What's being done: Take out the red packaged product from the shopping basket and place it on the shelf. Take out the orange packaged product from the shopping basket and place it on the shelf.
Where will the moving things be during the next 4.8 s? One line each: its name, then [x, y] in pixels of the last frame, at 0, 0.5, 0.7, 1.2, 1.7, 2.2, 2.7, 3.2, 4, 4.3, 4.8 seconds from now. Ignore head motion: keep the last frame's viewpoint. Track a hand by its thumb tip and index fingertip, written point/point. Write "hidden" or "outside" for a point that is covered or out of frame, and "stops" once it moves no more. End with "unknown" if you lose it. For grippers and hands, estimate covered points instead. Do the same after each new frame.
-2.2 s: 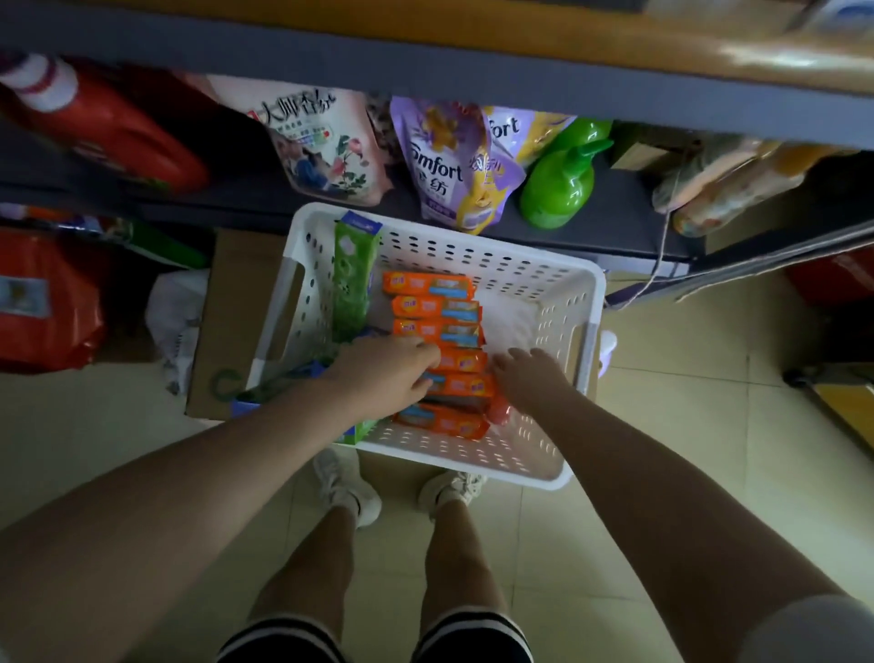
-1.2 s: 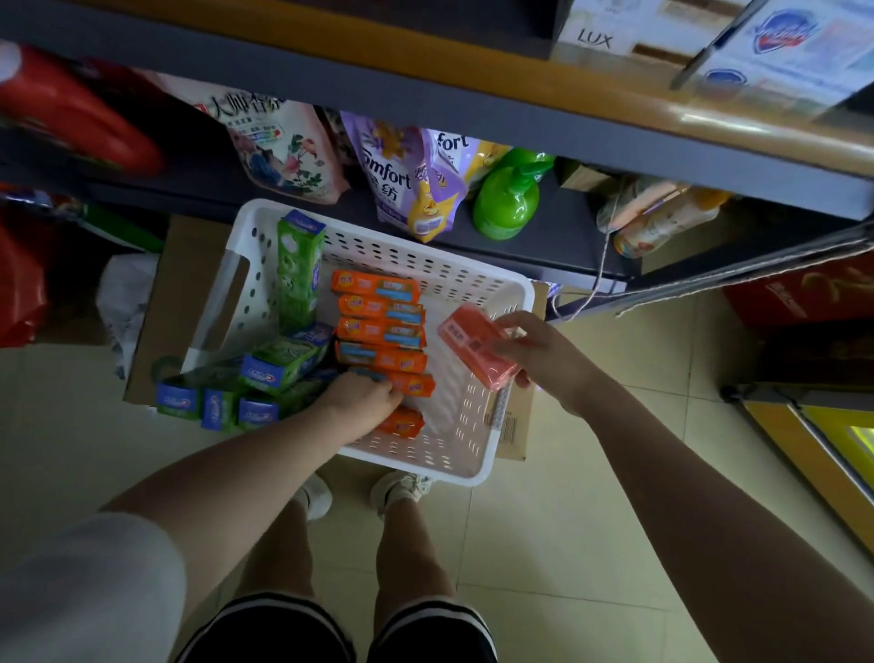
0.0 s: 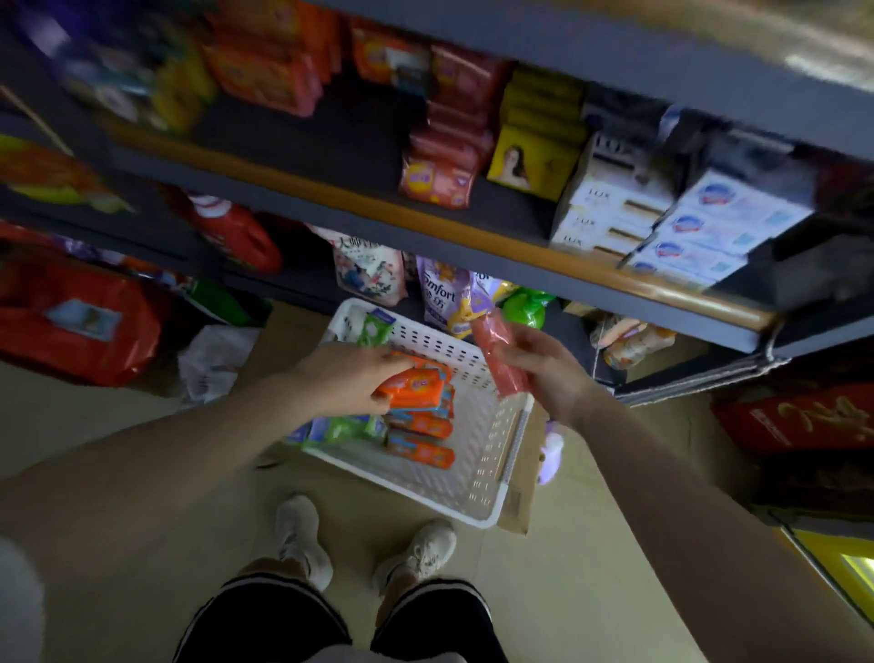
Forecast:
red soap bar pack: [500, 354] [422, 254] [431, 195] [450, 181] [442, 171] stops
orange and blue soap pack: [412, 388] [290, 200] [287, 139] [339, 123] [388, 113] [375, 88] stops
orange and blue soap pack: [419, 448] [419, 448] [419, 448] [419, 448] [419, 448] [419, 448] [408, 440] [436, 427] [506, 435] [509, 425] [459, 283]
orange and blue soap pack: [419, 422] [419, 422] [419, 422] [419, 422] [419, 422] [419, 422] [419, 422] [425, 425] [433, 430] [443, 437] [336, 275]
left hand: [395, 391]/[420, 350] [278, 197]/[298, 150] [277, 135]/[301, 91] [325, 110]/[352, 79] [381, 97]/[371, 96] [362, 185]/[381, 179] [384, 358]/[395, 349] [408, 394]/[415, 392] [403, 449]/[408, 434] [428, 422]/[438, 405] [317, 284]/[330, 247]
right hand: [494, 355]/[486, 331] [406, 195]/[414, 210] [426, 170]/[444, 168] [441, 195]/[465, 167] [431, 184]/[459, 181] [414, 287]/[422, 294] [396, 439]/[412, 405] [437, 429]/[455, 419] [518, 426]/[519, 427] [521, 413]/[522, 415] [492, 275]/[439, 263]

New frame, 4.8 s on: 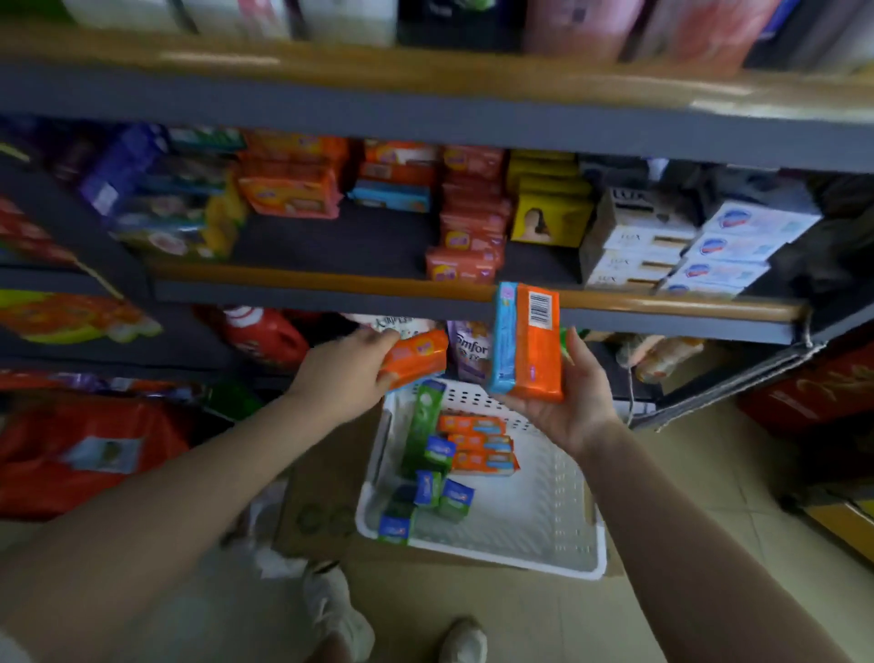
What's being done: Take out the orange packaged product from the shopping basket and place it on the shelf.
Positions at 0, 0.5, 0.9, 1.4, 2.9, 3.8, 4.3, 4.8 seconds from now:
orange and blue soap pack: [392, 187] [392, 187] [392, 187] [392, 187] [392, 187] [398, 174] [386, 174] [358, 175]
orange and blue soap pack: [527, 340] [402, 234] [370, 240] [332, 229] [316, 240] [342, 239] stops
orange and blue soap pack: [414, 358] [358, 238] [343, 236] [319, 232] [346, 218] [366, 203] [367, 203] [359, 206]
left hand: [397, 370]/[399, 332] [337, 239]/[342, 205] [316, 248]/[300, 209] [312, 237]/[297, 207] [302, 255]/[301, 219] [344, 253]/[309, 180] [349, 252]/[322, 177] [338, 246]/[319, 191]
right hand: [562, 327]/[512, 327] [403, 246]/[432, 221] [403, 285]/[405, 213] [361, 244]/[347, 191] [383, 254]/[359, 209] [421, 206]/[411, 172] [416, 174]/[418, 181] [343, 207]/[354, 169]

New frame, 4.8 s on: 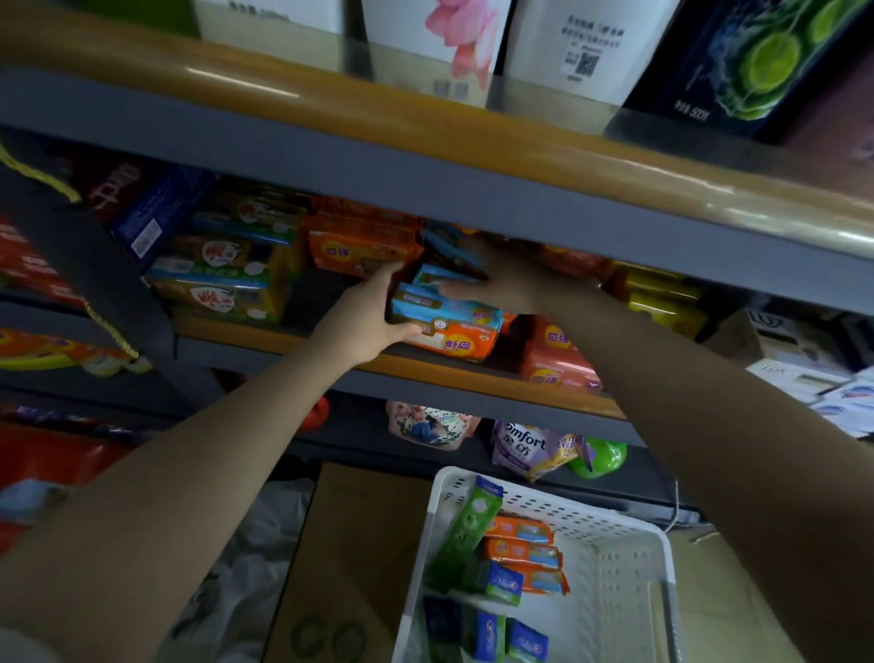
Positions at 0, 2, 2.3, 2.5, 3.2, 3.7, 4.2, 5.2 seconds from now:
orange and blue soap pack: [452, 247] [456, 247] [471, 250] [467, 251] [454, 256] [467, 257] [474, 227] hidden
orange and blue soap pack: [445, 324] [412, 319] [419, 320] [421, 324] [421, 322] [464, 319] [476, 273] [472, 278]
orange and blue soap pack: [451, 283] [433, 289] [441, 290] [441, 294] [447, 293] [468, 283] [474, 247] hidden
orange and blue soap pack: [538, 580] [538, 580] [538, 580] [538, 580] [538, 580] [538, 580] [538, 580] [508, 576]
left hand: [420, 326]/[404, 258] [395, 329]/[384, 254] [404, 329]/[389, 260] [409, 332]/[391, 265] [400, 330]/[398, 261] [448, 316]/[429, 275] [422, 296]/[416, 281] [534, 509]/[536, 499]
right hand: [439, 286]/[449, 240] [492, 263]/[481, 253] [492, 287]/[510, 265] unknown

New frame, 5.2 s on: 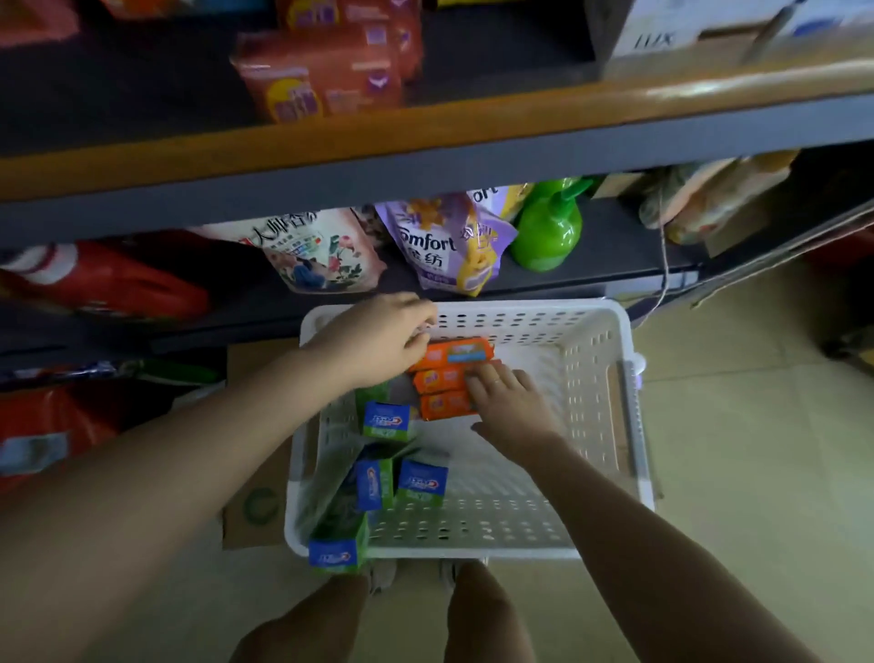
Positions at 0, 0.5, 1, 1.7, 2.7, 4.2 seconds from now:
orange and blue soap pack: [448, 403] [521, 400] [551, 391] outside [108, 59] [164, 53]
pair of orange and blue soap packs: [451, 365] [472, 363] [480, 363] [52, 21] [229, 10] [229, 10]
left hand: [425, 326]/[435, 314] [457, 399]/[447, 339] [471, 400]/[467, 335] outside [57, 103]/[56, 36] [228, 308]/[252, 271]
right hand: [481, 428]/[475, 384] [548, 418]/[552, 387] [559, 407]/[575, 375] outside [135, 62]/outside [318, 300]/[339, 296]

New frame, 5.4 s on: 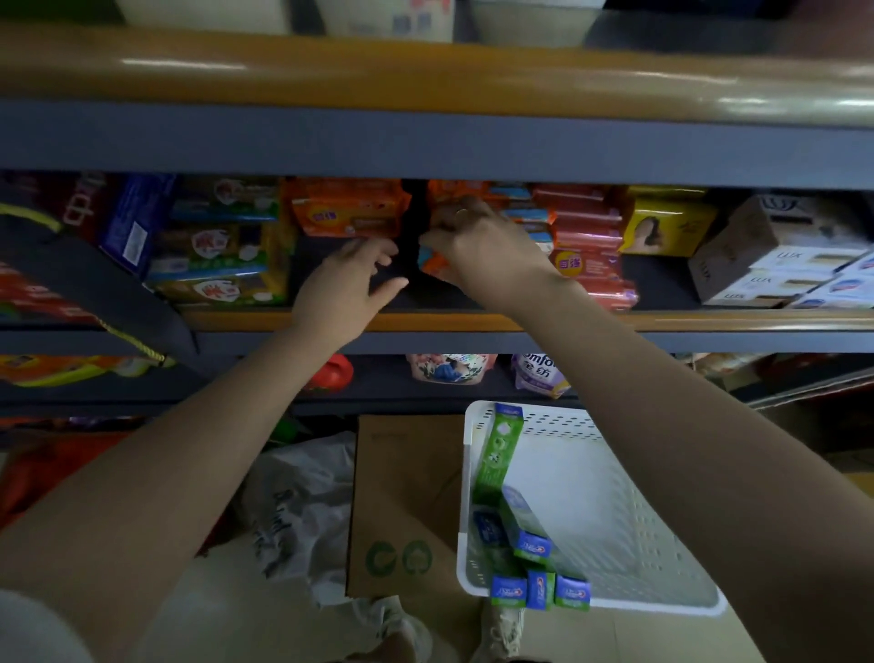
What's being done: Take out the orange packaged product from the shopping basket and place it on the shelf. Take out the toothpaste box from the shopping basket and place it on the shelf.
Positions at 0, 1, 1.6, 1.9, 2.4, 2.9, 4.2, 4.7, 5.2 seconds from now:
orange and blue soap pack: [444, 257] [482, 285] [475, 282] [481, 276] stops
pair of orange and blue soap packs: [519, 223] [519, 223] [478, 243] stops
green and blue toothpaste box: [497, 452] [497, 452] [497, 452] [497, 452] [497, 452] [497, 452] [597, 514] [374, 529] outside
green and blue toothpaste box: [524, 525] [524, 525] [524, 525] [524, 525] [524, 525] [524, 525] [511, 536] outside outside
left hand: [402, 272]/[392, 244] [446, 278]/[418, 275] [457, 289]/[436, 245] [452, 292]/[442, 245] [414, 293]/[401, 245] [466, 510]/[472, 489] [479, 558]/[475, 536] outside outside
right hand: [442, 256]/[422, 228] [498, 279]/[522, 232] [480, 280]/[519, 204] [501, 198]/[511, 167] [513, 232]/[516, 200] [501, 517]/[526, 501] [606, 530]/[633, 539] [403, 599]/[411, 587] outside

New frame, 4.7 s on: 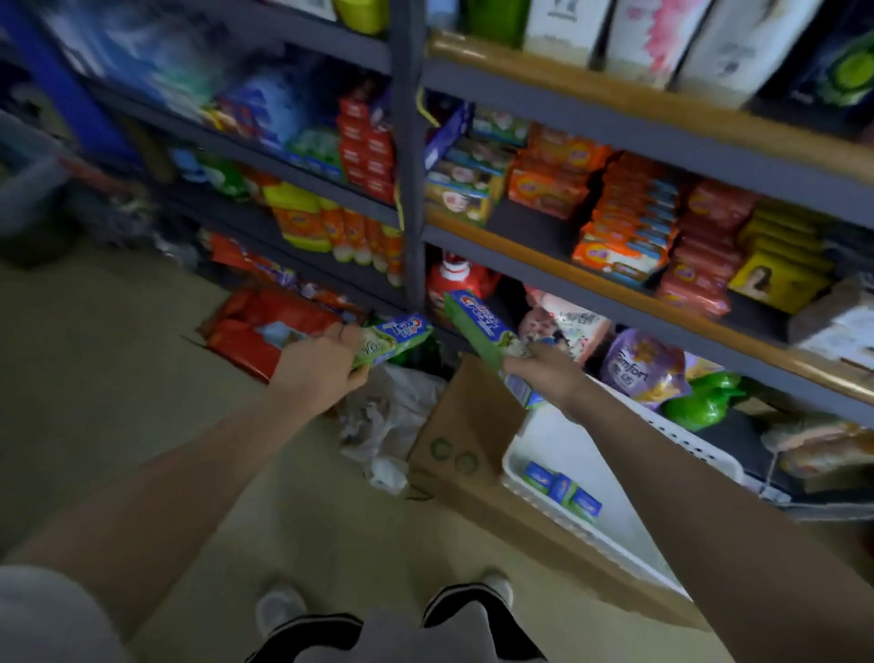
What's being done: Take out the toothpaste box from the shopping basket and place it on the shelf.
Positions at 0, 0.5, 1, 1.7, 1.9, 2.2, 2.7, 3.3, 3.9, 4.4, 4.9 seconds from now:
green and blue toothpaste box: [492, 344] [273, 196] [312, 138] [309, 120] [314, 122] [319, 116] [317, 115] hidden hidden hidden hidden
green and blue toothpaste box: [382, 340] [112, 166] [228, 107] [287, 116] [289, 110] [296, 108] [299, 108] hidden hidden hidden hidden
green and blue toothpaste box: [538, 477] [538, 477] [538, 477] [538, 477] [538, 477] [538, 477] [538, 477] [538, 472] [537, 468] [564, 472] [566, 472]
green and blue toothpaste box: [561, 488] [561, 488] [561, 488] [561, 488] [561, 488] [561, 488] [561, 488] [561, 488] [561, 488] [585, 477] [581, 471]
left hand: [363, 370]/[350, 331] [114, 205]/[92, 165] [225, 146]/[213, 121] [272, 160]/[280, 142] [276, 145]/[269, 155] [286, 141]/[279, 155] [275, 216]/[287, 220] [462, 384]/[474, 385] [544, 454]/[531, 445] [586, 482]/[554, 470] [562, 460]/[558, 442]
right hand: [501, 367]/[506, 368] [249, 210]/[277, 212] [286, 138]/[310, 163] [294, 151]/[325, 136] [301, 160]/[334, 141] [321, 150]/[340, 143] [314, 248]/[325, 258] [539, 465]/[532, 473] [590, 480]/[589, 495] [592, 499]/[586, 512] [565, 471]/[559, 480]

